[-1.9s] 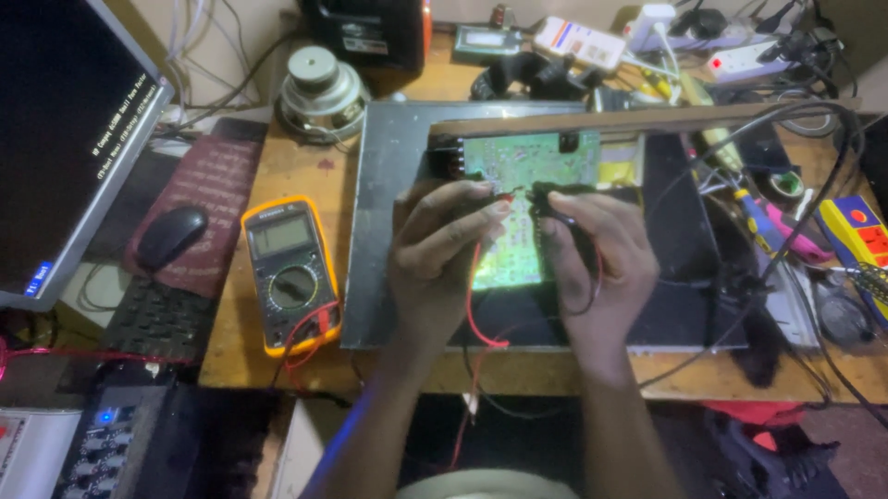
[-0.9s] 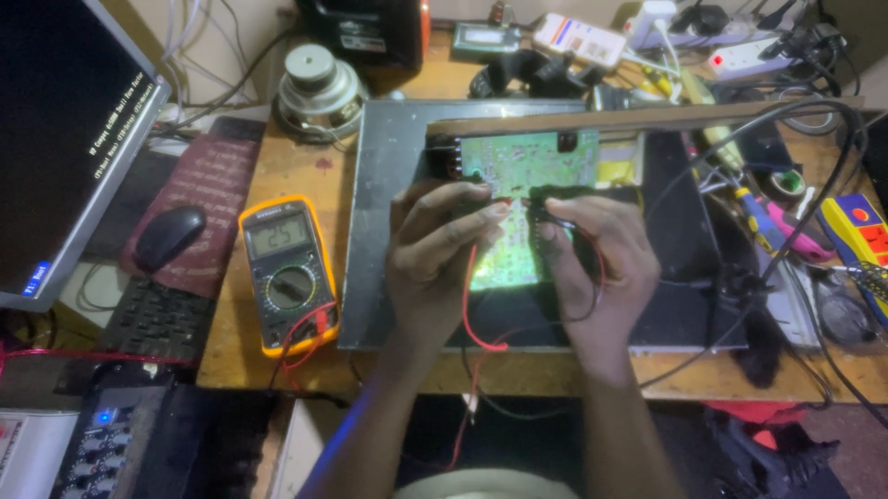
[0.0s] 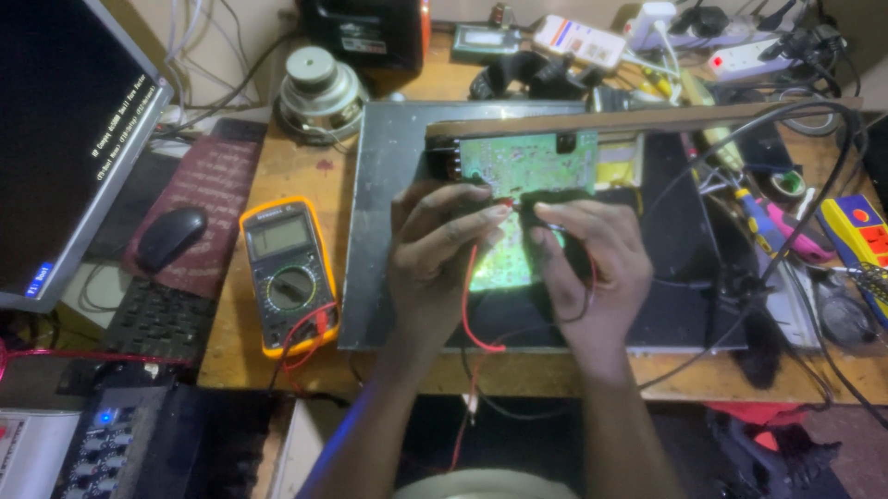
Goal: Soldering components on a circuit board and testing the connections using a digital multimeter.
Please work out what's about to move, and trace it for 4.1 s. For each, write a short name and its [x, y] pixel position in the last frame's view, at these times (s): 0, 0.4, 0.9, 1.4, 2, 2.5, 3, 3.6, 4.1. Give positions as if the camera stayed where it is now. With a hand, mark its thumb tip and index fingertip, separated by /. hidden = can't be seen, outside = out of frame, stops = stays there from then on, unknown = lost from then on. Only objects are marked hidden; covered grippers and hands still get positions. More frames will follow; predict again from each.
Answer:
red multimeter probe: [497, 209] [497, 211] [504, 206] [499, 209] [499, 209] [500, 208] [498, 206] [472, 211] [469, 234]
black multimeter probe: [548, 222] [550, 222] [554, 222] [552, 224] [549, 224] [549, 224] [549, 225] [574, 221] [548, 251]
left hand: [503, 231]/[508, 213] [502, 232]/[507, 211] [508, 230]/[513, 206] [503, 230]/[508, 208] [500, 229]/[509, 208] [503, 228]/[508, 207] [503, 228]/[505, 203] [479, 225]/[474, 201] [481, 252]/[471, 229]
right hand: [535, 228]/[542, 215] [537, 225]/[545, 215] [543, 225]/[548, 217] [541, 224]/[546, 217] [539, 224]/[541, 219] [537, 229]/[543, 219] [536, 230]/[543, 217] [569, 227]/[577, 219] [529, 247]/[552, 243]

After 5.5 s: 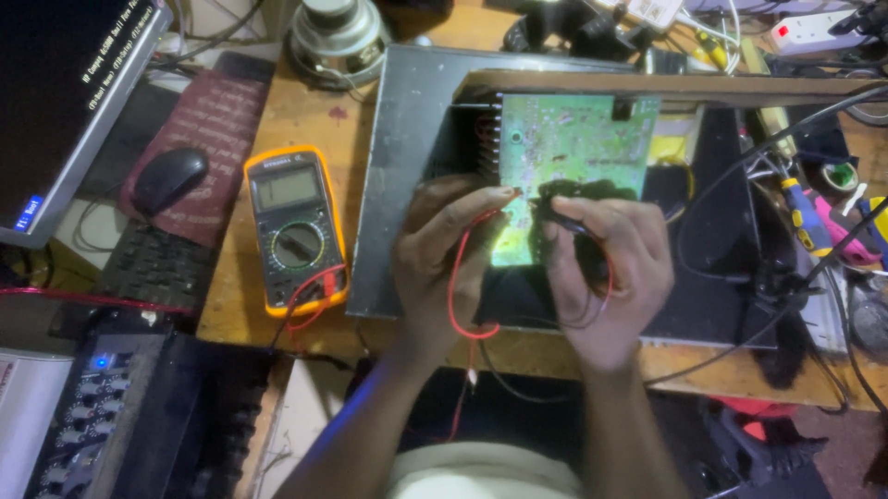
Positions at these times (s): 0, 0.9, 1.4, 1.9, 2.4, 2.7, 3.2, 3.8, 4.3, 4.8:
red multimeter probe: [499, 205] [502, 205] [464, 200] [435, 268] [479, 358] [515, 371] [568, 348] [672, 255] [656, 275] [676, 265]
black multimeter probe: [562, 219] [563, 219] [593, 234] [595, 334] [546, 373] [546, 387] [584, 357] [685, 280] [656, 286] [666, 279]
left hand: [507, 215]/[509, 190] [513, 224]/[512, 201] [465, 201]/[461, 183] [436, 262]/[465, 249] [486, 381]/[502, 356] [515, 391]/[524, 375] [527, 373]/[543, 349] [482, 242]/[474, 201] [515, 267]/[481, 184] [507, 267]/[482, 190]
right hand: [552, 219]/[561, 207] [550, 218]/[561, 206] [584, 231]/[586, 219] [584, 337]/[563, 331] [570, 398]/[534, 371] [547, 402]/[534, 361] [605, 359]/[602, 340] [697, 287]/[700, 250] [652, 285]/[651, 264] [656, 269]/[677, 260]

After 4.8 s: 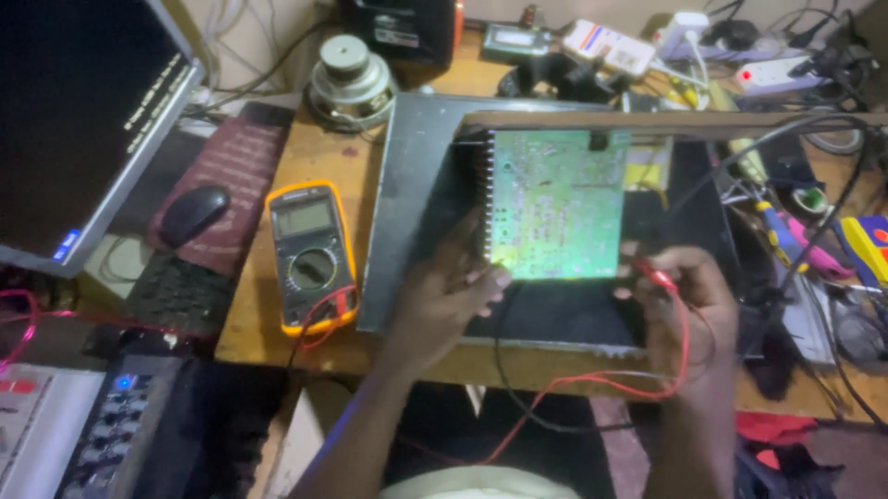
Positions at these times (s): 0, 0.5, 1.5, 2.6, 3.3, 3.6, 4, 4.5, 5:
red multimeter probe: [656, 274] [660, 284] [573, 296] [545, 251] [547, 253] stops
black multimeter probe: [649, 287] [649, 295] [600, 292] [610, 261] [593, 269] stops
left hand: [504, 277]/[480, 211] [500, 288]/[480, 216] [556, 303]/[574, 286] [549, 264]/[559, 252] [548, 265]/[560, 252] [549, 268]/[560, 256] [548, 273]/[566, 259] stops
right hand: [639, 278]/[658, 270] [627, 278]/[654, 274] [589, 322]/[598, 283] [606, 270]/[620, 265] [577, 273]/[612, 264] [578, 271]/[613, 266] [579, 268]/[612, 267] stops

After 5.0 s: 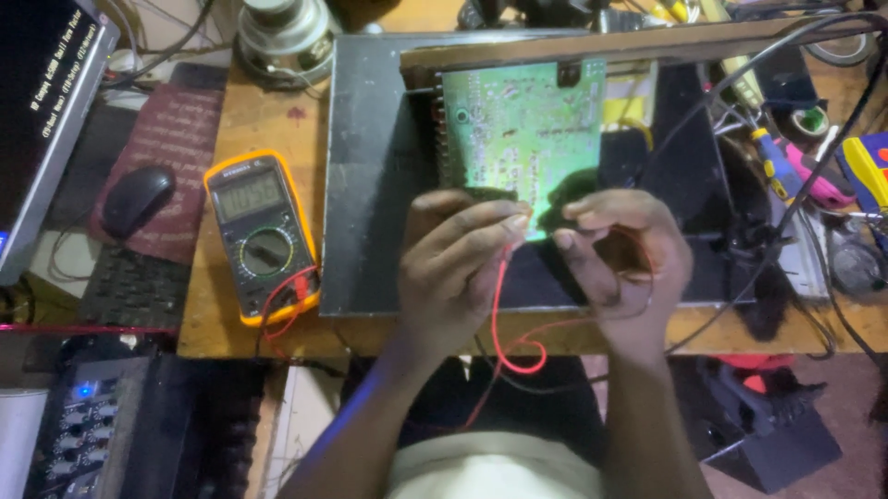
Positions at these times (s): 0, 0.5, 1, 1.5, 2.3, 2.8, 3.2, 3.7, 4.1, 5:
red multimeter probe: [516, 222] [513, 225] [465, 232] [474, 227] [474, 233] [479, 234] [480, 235] [477, 235] [476, 230] [479, 221]
black multimeter probe: [566, 225] [603, 226] [581, 238] [566, 245] [538, 253] [534, 250] [534, 251] [534, 247] [535, 247] [539, 237]
left hand: [515, 243]/[535, 229] [514, 243]/[524, 232] [475, 243]/[478, 227] [478, 238]/[482, 223] [479, 240]/[486, 229] [485, 239]/[490, 226] [485, 241]/[490, 226] [481, 242]/[488, 224] [481, 238]/[484, 219] [481, 229]/[487, 213]
right hand: [551, 226]/[585, 224] [569, 227]/[607, 219] [549, 235]/[579, 225] [549, 246]/[569, 227] [530, 265]/[548, 249] [530, 260]/[541, 245] [525, 258]/[540, 243] [530, 254]/[539, 241] [533, 254]/[542, 242] [531, 244]/[542, 229]

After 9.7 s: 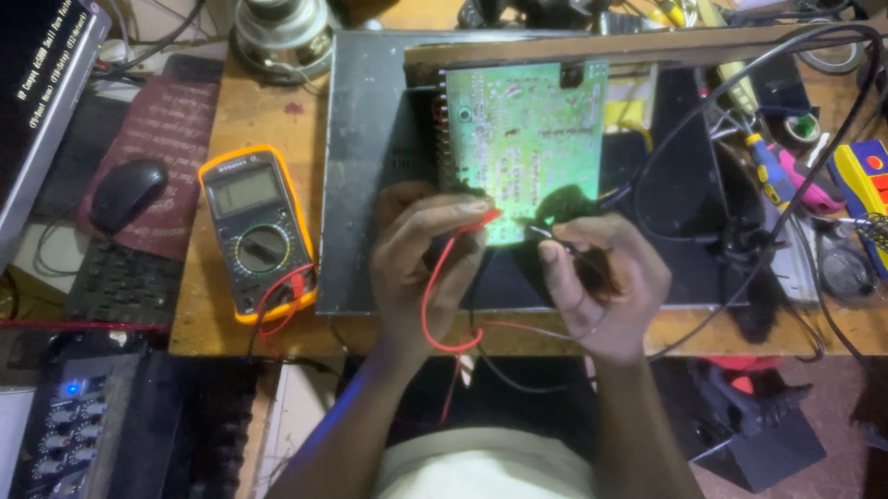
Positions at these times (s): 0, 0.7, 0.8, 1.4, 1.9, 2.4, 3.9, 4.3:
red multimeter probe: [484, 219] [491, 222] [490, 221] [489, 218] [493, 210] [498, 207] [509, 215] [508, 218]
left hand: [488, 229]/[488, 211] [493, 233]/[495, 215] [492, 233]/[494, 215] [492, 232]/[493, 213] [489, 224]/[489, 215] [489, 219]/[490, 213] [494, 232]/[512, 217] [496, 232]/[507, 214]
right hand: [547, 238]/[554, 231] [559, 234]/[569, 227] [562, 233]/[571, 227] [557, 232]/[568, 226] [556, 230]/[563, 228] [562, 227]/[571, 232] [557, 237]/[561, 245] [557, 242]/[562, 249]

